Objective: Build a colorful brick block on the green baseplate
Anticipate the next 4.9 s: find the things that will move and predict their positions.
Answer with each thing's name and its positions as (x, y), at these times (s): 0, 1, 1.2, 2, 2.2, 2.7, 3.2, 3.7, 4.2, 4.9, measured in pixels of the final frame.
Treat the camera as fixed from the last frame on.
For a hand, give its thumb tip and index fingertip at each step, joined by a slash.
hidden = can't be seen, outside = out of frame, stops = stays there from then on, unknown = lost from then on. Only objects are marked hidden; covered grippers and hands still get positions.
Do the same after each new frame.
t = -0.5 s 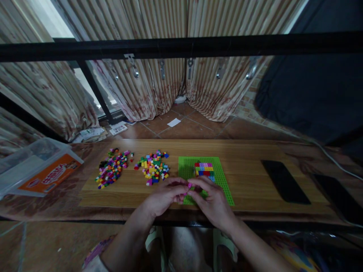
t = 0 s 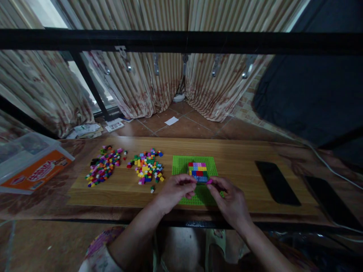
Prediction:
magenta brick: (209, 182) hidden hidden (204, 177) (204, 177) hidden hidden hidden hidden hidden
magenta brick: (179, 190) (192, 179) (192, 178) hidden hidden hidden hidden (201, 179) (207, 181) (204, 177)
left hand: (200, 187)/(198, 184) (196, 183)/(201, 178) (196, 184)/(200, 178) (199, 192)/(205, 182) (200, 193)/(205, 179) (200, 192)/(204, 180) (199, 189)/(201, 179) (204, 175)/(203, 176) (194, 175)/(195, 182) (199, 177)/(198, 181)
right hand: (209, 186)/(208, 181) (204, 177)/(208, 173) (213, 171)/(211, 178) (210, 171)/(209, 180) (207, 173)/(207, 177) (205, 172)/(206, 176) (204, 172)/(206, 174) (201, 186)/(201, 179) (209, 183)/(209, 182) (205, 179)/(208, 179)

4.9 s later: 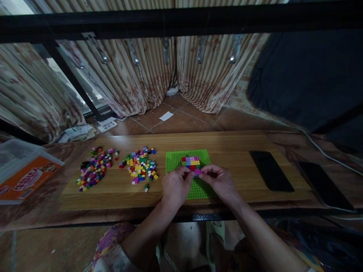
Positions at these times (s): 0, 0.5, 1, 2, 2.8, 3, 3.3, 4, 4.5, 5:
left hand: (192, 172)/(192, 176) (195, 171)/(192, 176) (193, 170)/(192, 176) (129, 182)/(133, 181) (131, 183)/(136, 178) (131, 183)/(138, 177) (142, 177)/(147, 171) (151, 177)/(156, 176) (155, 180)/(159, 179) (175, 172)/(176, 170)
right hand: (198, 174)/(201, 174) (200, 171)/(201, 172) (197, 171)/(201, 171) (202, 163)/(203, 167) (201, 163)/(202, 167) (201, 163)/(202, 167) (200, 163)/(201, 168) (199, 162)/(200, 169) (201, 161)/(202, 168) (201, 162)/(200, 166)

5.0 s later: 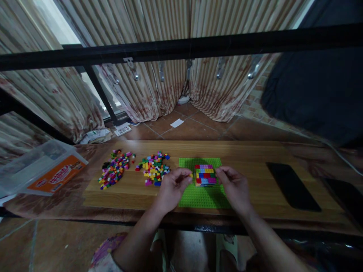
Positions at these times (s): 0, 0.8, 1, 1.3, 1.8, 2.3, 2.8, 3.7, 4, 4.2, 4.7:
yellow brick: (192, 175) (205, 180) stops
left hand: (191, 178)/(191, 176) (202, 181)/(205, 183) (205, 187)/(210, 182) (206, 191)/(210, 182) (207, 193)/(212, 183) (165, 178)/(169, 177) (166, 180)/(167, 179) (205, 182)/(204, 184) (201, 184)/(205, 181) (203, 187)/(208, 181) (203, 190)/(207, 182)
right hand: (217, 170)/(215, 174) (207, 182)/(205, 177) (208, 182)/(205, 177) (209, 182)/(208, 175) (209, 177)/(212, 168) (211, 177)/(213, 169) (215, 173)/(215, 167) (205, 187)/(201, 180) (207, 184)/(204, 177) (208, 185)/(205, 176) (209, 177)/(213, 167)

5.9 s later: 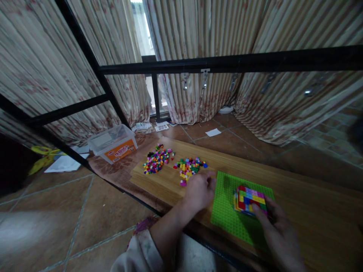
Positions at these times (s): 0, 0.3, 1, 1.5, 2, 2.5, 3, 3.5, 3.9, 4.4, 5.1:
lilac brick: hidden hidden hidden hidden hidden hidden hidden (185, 168) (236, 199) (242, 202) (246, 203)
left hand: (212, 181)/(217, 176) (176, 165)/(179, 160) (193, 169)/(197, 165) (192, 170)/(196, 168) (179, 171)/(187, 166) (182, 169)/(185, 170) (176, 167)/(182, 166) (190, 168)/(192, 167) (235, 203)/(238, 203) (240, 205)/(246, 203) (245, 208)/(253, 193)
right hand: (255, 204)/(261, 196) (262, 202)/(264, 197) (276, 200)/(272, 196) (285, 201)/(277, 198) (279, 201)/(272, 199) (272, 202)/(267, 200) (269, 203)/(265, 200) (268, 200)/(263, 197) stops

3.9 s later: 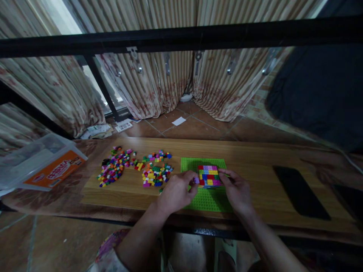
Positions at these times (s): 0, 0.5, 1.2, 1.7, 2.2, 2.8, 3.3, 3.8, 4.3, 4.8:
lilac brick: (196, 181) (202, 181) (205, 181) stops
left hand: (195, 185)/(198, 184) (200, 185)/(205, 181) (204, 185)/(208, 170) (203, 185)/(202, 163) (202, 188)/(197, 166) (158, 176)/(162, 177) (139, 190)/(141, 189) (139, 183)/(143, 181) (143, 181)/(144, 180) (191, 182)/(192, 182)
right hand: (220, 172)/(217, 171) (220, 172)/(216, 171) (219, 172)/(216, 171) (206, 178)/(217, 166) (206, 177)/(214, 166) (212, 176)/(214, 170) stops

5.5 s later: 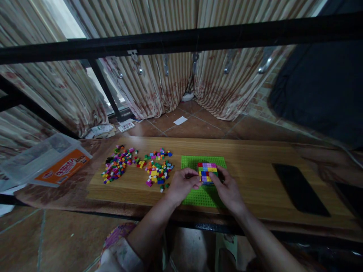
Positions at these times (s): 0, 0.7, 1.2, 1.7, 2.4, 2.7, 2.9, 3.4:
left hand: (203, 178)/(200, 177) (207, 177)/(200, 176) (205, 176)/(199, 175) (207, 176)/(199, 175) (207, 176)/(199, 175) (207, 176)/(199, 177) (201, 169)/(199, 177) (183, 159)/(182, 163)
right hand: (211, 172)/(212, 166) (211, 172)/(213, 166) (210, 172)/(213, 166) (211, 172)/(212, 166) (210, 173)/(212, 166) (211, 172)/(212, 166) (221, 169)/(217, 164) (197, 187)/(201, 166)

